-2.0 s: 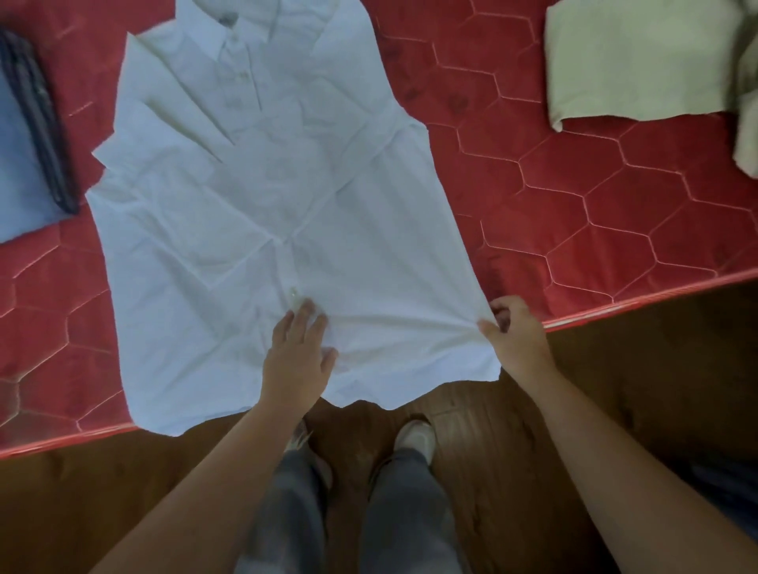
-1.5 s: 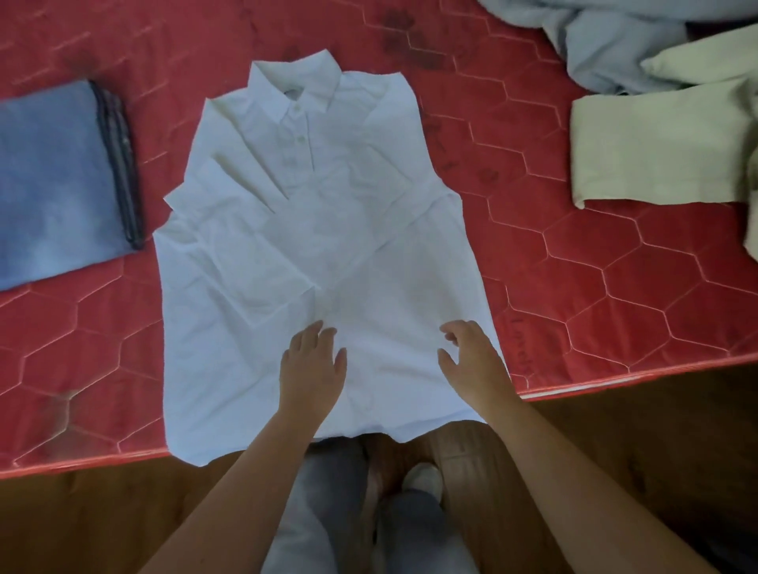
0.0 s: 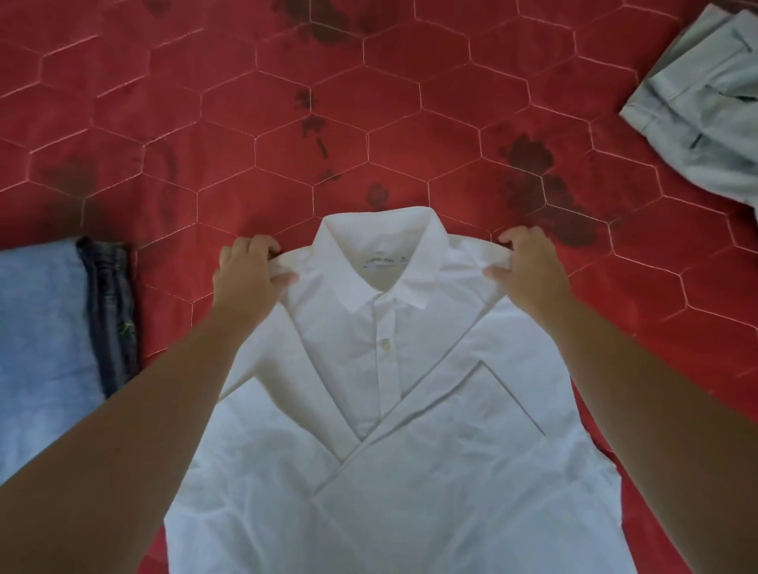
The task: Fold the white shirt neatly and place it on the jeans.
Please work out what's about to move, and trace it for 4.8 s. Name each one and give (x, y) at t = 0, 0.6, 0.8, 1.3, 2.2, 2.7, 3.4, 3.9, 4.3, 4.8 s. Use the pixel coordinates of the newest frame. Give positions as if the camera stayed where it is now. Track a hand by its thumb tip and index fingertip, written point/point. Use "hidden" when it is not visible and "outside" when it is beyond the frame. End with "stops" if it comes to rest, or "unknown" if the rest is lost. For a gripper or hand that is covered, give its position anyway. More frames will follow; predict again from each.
white collared shirt: (397, 485) (393, 528) outside outside outside outside outside outside stops
left hand: (291, 272)/(274, 249) (251, 280)/(243, 288) (232, 354)/(218, 359) outside (240, 444)/(228, 404) (218, 465)/(205, 427) (414, 481)/(404, 432) (420, 456)/(394, 405) (399, 487)/(389, 440) (299, 437)/(293, 407)
right hand: (488, 269)/(501, 237) (524, 272)/(523, 268) (566, 339)/(563, 329) outside/(528, 566) (418, 490)/(423, 432) (403, 460)/(422, 413) (565, 484)/(578, 453) (553, 418)/(559, 397) (434, 467)/(424, 424) (486, 427)/(499, 392)

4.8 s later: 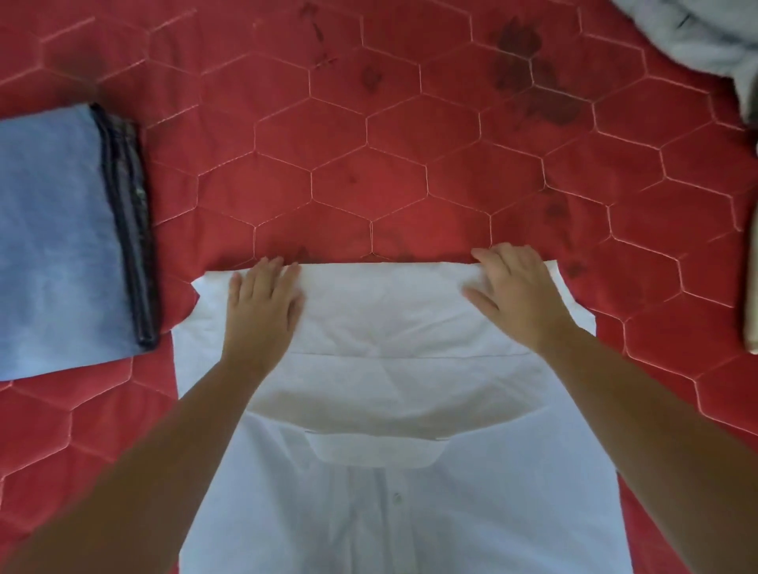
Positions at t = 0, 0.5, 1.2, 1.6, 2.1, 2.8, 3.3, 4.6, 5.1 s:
white collared shirt: (391, 426) (391, 423) (379, 340) (378, 423) (384, 389) (389, 399) (389, 399) (379, 414) (235, 477)
left hand: (297, 296)/(291, 271) (276, 292)/(270, 276) (183, 172)/(166, 155) (172, 387)/(176, 378) (253, 480)/(263, 480) (353, 362)/(348, 328) (352, 349)/(346, 309) (391, 439)/(379, 388) (195, 461)/(182, 418)
right hand: (469, 284)/(483, 257) (508, 294)/(508, 277) (594, 123)/(600, 102) (641, 360)/(629, 342) (571, 482)/(548, 471) (372, 355)/(370, 317) (505, 331)/(524, 293) (548, 415)/(585, 363) (242, 449)/(208, 396)

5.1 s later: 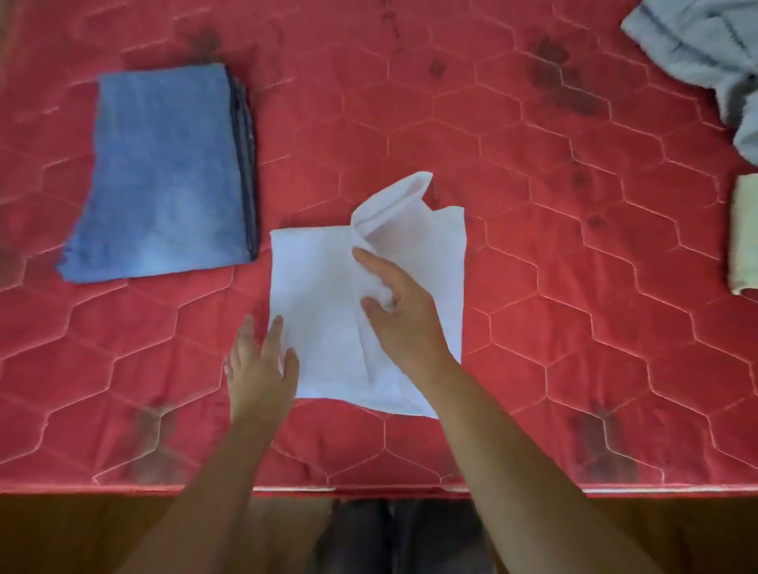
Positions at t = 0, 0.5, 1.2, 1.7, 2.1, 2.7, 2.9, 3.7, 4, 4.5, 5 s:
white collared shirt: (370, 308) (346, 305) (355, 314) (353, 315) (353, 315) (353, 315) (351, 317) (375, 284) (282, 206) (141, 158) (169, 182)
left hand: (288, 350)/(277, 316) (260, 340)/(272, 330) (261, 354)/(262, 358) (312, 276)/(309, 254) (292, 295)/(295, 278) (300, 356)/(284, 324) (297, 342)/(269, 306) (314, 291)/(291, 247) (214, 221)/(185, 182) (64, 169)/(39, 136) (92, 205)/(80, 186)
right hand: (365, 300)/(350, 252) (269, 324)/(278, 274) (290, 294)/(289, 244) (354, 286)/(355, 260) (411, 264)/(423, 238) (411, 340)/(419, 303) (404, 330)/(429, 283) (438, 290)/(449, 243) (348, 211)/(359, 155) (187, 155)/(190, 111) (209, 182)/(210, 141)

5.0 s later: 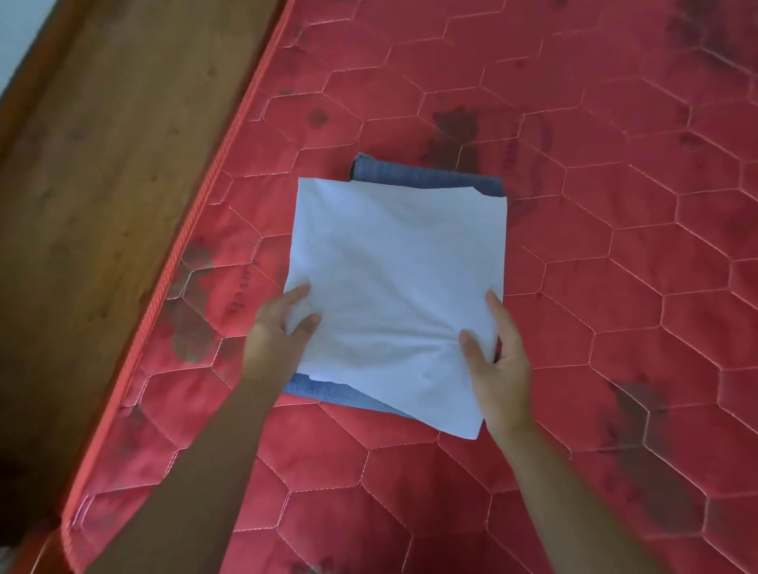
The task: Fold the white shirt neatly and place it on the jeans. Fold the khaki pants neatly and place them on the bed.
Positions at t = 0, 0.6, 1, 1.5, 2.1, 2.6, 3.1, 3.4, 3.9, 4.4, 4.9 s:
left hand: (317, 310)/(307, 281) (530, 451)/(507, 414) outside outside outside outside unknown
right hand: (463, 329)/(488, 289) (662, 496)/(665, 454) outside outside outside outside unknown

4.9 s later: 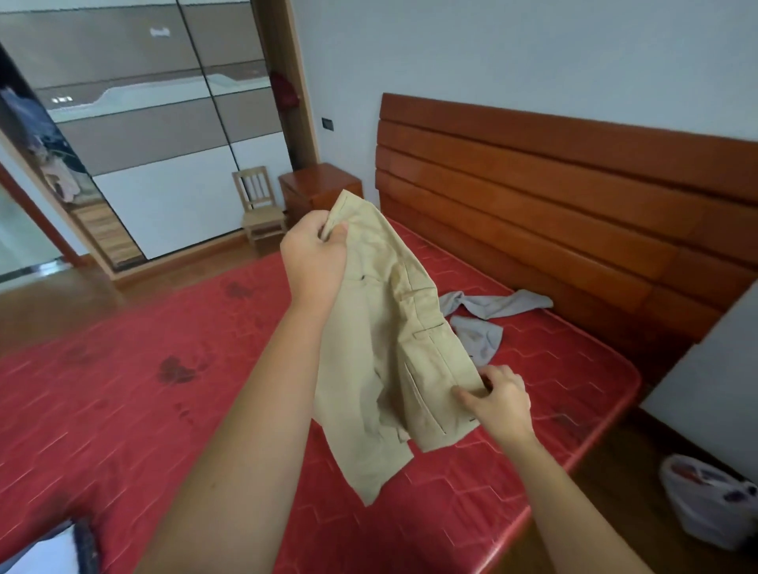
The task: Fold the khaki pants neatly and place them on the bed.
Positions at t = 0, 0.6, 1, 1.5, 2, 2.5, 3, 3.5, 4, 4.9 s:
khaki pants: (379, 355) (365, 350) (318, 235) (202, 130) (158, 80) (223, 109) (239, 109) (273, 121) (283, 142) (208, 237)
left hand: (340, 224)/(343, 231) (275, 213)/(281, 221) outside/(21, 29) outside outside outside outside outside outside unknown
right hand: (453, 389)/(469, 378) (452, 356)/(458, 356) (391, 20)/(396, 28) outside outside outside outside outside outside outside

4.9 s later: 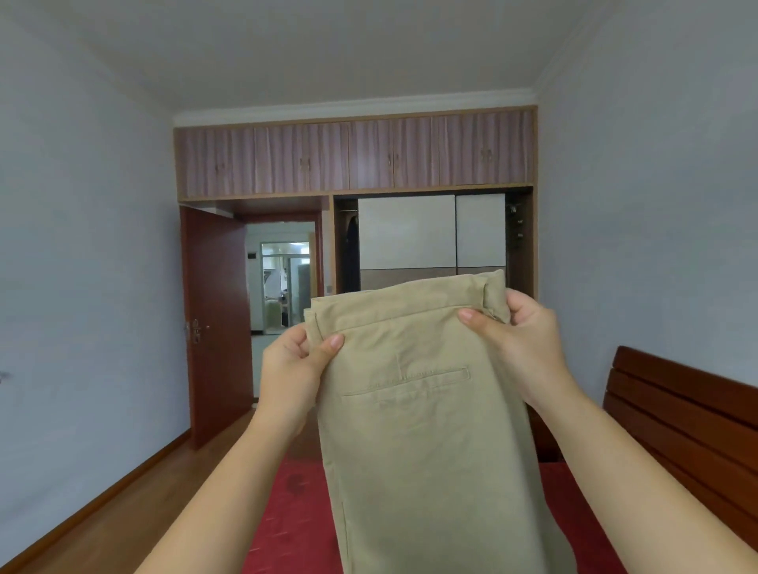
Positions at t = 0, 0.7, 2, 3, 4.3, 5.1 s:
khaki pants: (432, 462) outside outside outside outside outside
left hand: (340, 335)/(344, 322) (120, 343)/(109, 326) outside outside outside outside
right hand: (457, 312)/(463, 300) (326, 360)/(332, 328) outside outside outside outside

